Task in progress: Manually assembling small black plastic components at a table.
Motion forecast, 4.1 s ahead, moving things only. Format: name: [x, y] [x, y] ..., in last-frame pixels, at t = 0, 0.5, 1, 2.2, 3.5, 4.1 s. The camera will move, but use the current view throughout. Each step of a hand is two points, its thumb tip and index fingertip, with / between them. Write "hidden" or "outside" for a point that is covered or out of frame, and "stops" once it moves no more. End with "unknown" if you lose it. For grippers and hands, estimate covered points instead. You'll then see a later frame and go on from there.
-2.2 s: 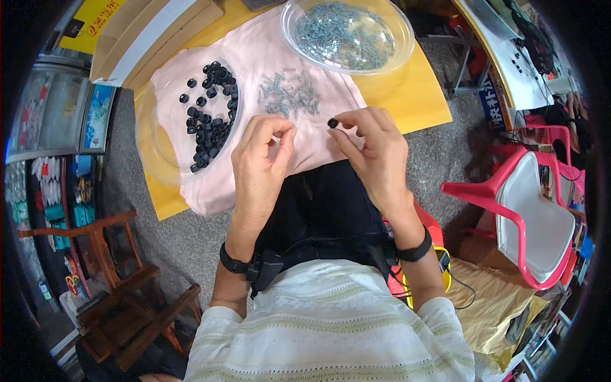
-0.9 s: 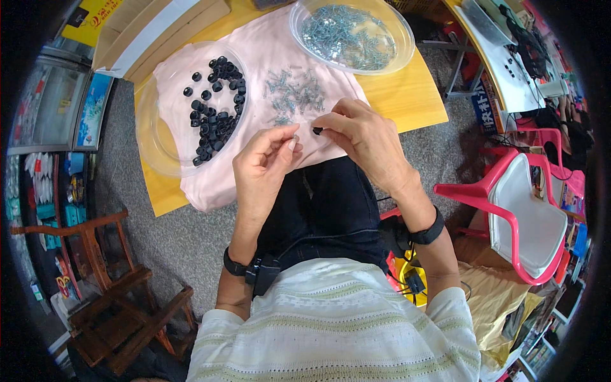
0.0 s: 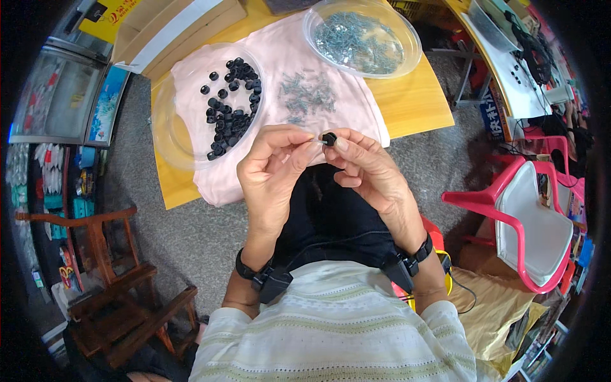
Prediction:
black plastic cap: [329, 139] [329, 142] [325, 147] [325, 158] [331, 148] [345, 131]
small metal spring: [318, 139] [318, 143] [317, 149] [319, 161] hidden hidden
left hand: [315, 148]/[306, 136] [312, 150]/[305, 140] [310, 158]/[304, 147] [312, 169]/[307, 159] [280, 150]/[280, 137] [233, 96]/[231, 86]
right hand: [338, 141]/[328, 135] [339, 145]/[329, 142] [337, 151]/[327, 144] [334, 166]/[326, 155] [336, 154]/[333, 142] [349, 139]/[347, 126]

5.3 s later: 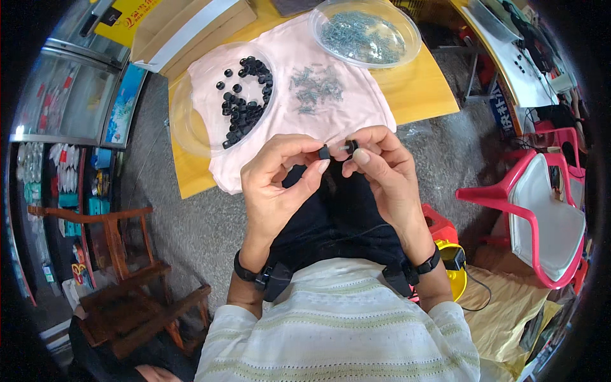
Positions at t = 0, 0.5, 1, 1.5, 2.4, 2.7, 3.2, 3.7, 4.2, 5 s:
black plastic cap: [351, 146] [359, 138] [355, 138] [351, 143] [350, 143] [349, 142] [348, 143] [350, 145] [350, 132] hidden
small metal spring: [343, 148] [352, 139] [348, 138] hidden hidden hidden hidden hidden hidden hidden
black plastic cup piece: [324, 153] [342, 141] [334, 139] [341, 143] [344, 143] [344, 142] [344, 145] [346, 146] [346, 135] hidden
left hand: [320, 166]/[316, 142] [337, 152]/[334, 133] [328, 145]/[329, 129] [336, 152]/[335, 133] [339, 156]/[336, 137] [340, 156]/[335, 138] [342, 157]/[338, 145] [344, 158]/[338, 146] [345, 147]/[338, 133] [246, 72]/[245, 59]
right hand: [358, 158]/[349, 141] [365, 145]/[360, 133] [360, 147]/[361, 137] [358, 158]/[361, 140] [356, 162]/[360, 135] [354, 159]/[358, 133] [354, 161]/[357, 134] [357, 163]/[358, 134] [354, 150]/[359, 126] outside

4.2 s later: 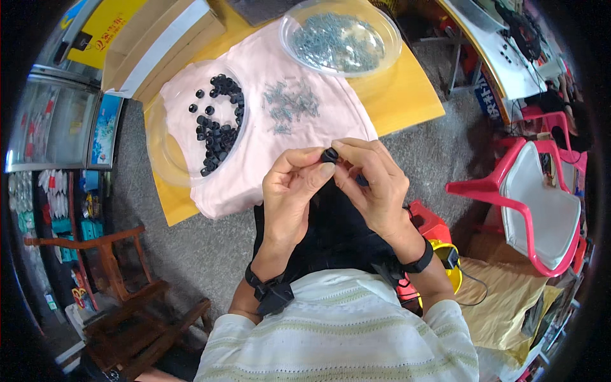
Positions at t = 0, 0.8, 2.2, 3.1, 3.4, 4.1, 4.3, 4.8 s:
black plastic cap: hidden hidden hidden [297, 150] [311, 162] [324, 143] [324, 143] [334, 139]
left hand: [326, 170]/[319, 155] [220, 91]/[219, 78] [233, 107]/[232, 98] [300, 164]/[289, 137] [304, 170]/[306, 147] [287, 143]/[287, 134] stops
right hand: [337, 171]/[341, 147] outside [327, 132]/[323, 116] [316, 159]/[317, 150] [317, 165]/[320, 156] [330, 151]/[332, 142] [332, 152]/[330, 141] [337, 147]/[334, 137]

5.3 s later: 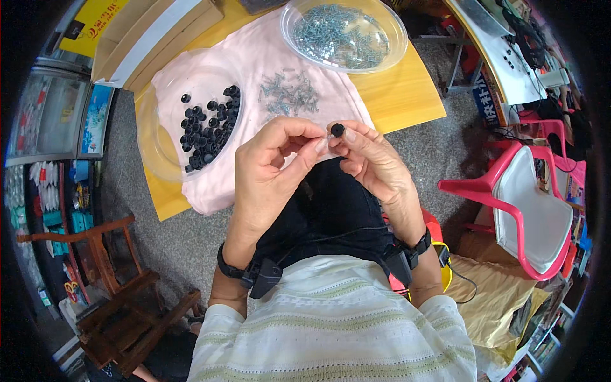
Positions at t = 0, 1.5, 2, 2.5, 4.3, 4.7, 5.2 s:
black plastic cap: [337, 130] [329, 138] [333, 130] [321, 147] [325, 154] [324, 146] [316, 152]
small metal spring: [327, 137] [323, 143] hidden hidden [320, 160] [315, 149] [311, 152]
black plastic cup piece: [212, 105] [212, 105] [214, 106] [258, 134] [301, 167] [299, 151] [303, 152]
left hand: [318, 145]/[317, 131] [313, 152]/[313, 131] [211, 112]/[210, 97] [260, 147]/[259, 120] [299, 182]/[292, 158] [296, 164]/[292, 143] [298, 166]/[292, 143]
right hand: [349, 132]/[335, 126] [334, 145]/[328, 133] [337, 135]/[333, 126] [326, 157]/[322, 144] [337, 159]/[320, 145] [330, 156]/[325, 137] [325, 166]/[325, 142]

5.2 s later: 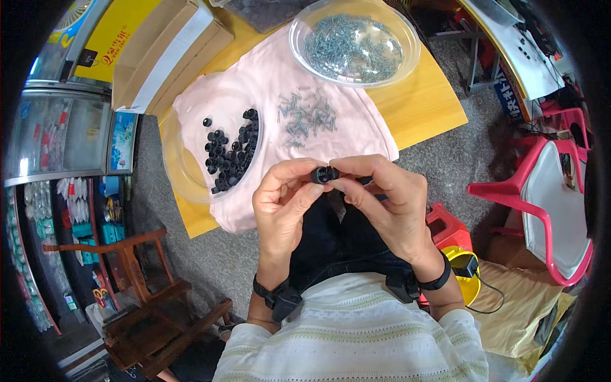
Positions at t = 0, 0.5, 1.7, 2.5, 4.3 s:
black plastic cap: [332, 174] [336, 175] [337, 165] [349, 160] hidden
black plastic cup piece: [320, 175] [328, 177] [330, 169] [344, 167] hidden
left hand: [316, 188]/[309, 165] [327, 190]/[321, 171] [332, 180]/[324, 169] [346, 176]/[336, 161] [251, 126]/[249, 116]
right hand: [342, 187]/[340, 164] [348, 193]/[344, 166] [343, 183]/[341, 152] [351, 175]/[353, 150] outside

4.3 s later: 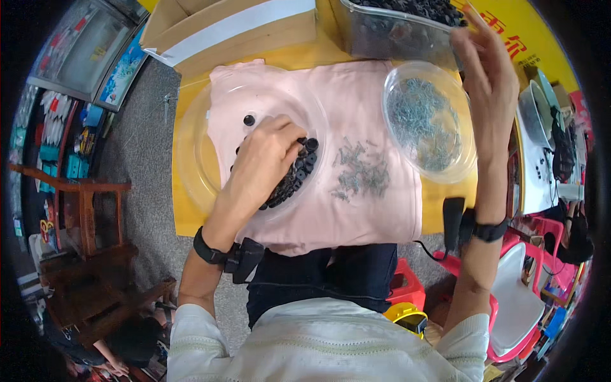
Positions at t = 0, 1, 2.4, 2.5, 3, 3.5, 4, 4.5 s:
black plastic cap: hidden [377, 224] [382, 227] [382, 231] [377, 239] [380, 232] [372, 222] [374, 212]
small metal spring: hidden hidden [379, 235] [376, 236] [375, 247] hidden hidden hidden
left hand: [299, 146]/[301, 134] [334, 207]/[341, 196] [369, 240]/[368, 226] [367, 241]/[367, 229] [362, 246]/[370, 243] [366, 237]/[368, 229] [358, 232]/[360, 209] [247, 122]/[246, 109]
right hand: [456, 34]/[460, 17] [378, 233]/[381, 221] [395, 236]/[383, 221] [393, 238]/[381, 225] [389, 242]/[375, 234] [380, 242]/[380, 227] [373, 231]/[375, 218] [375, 221]/[378, 209]

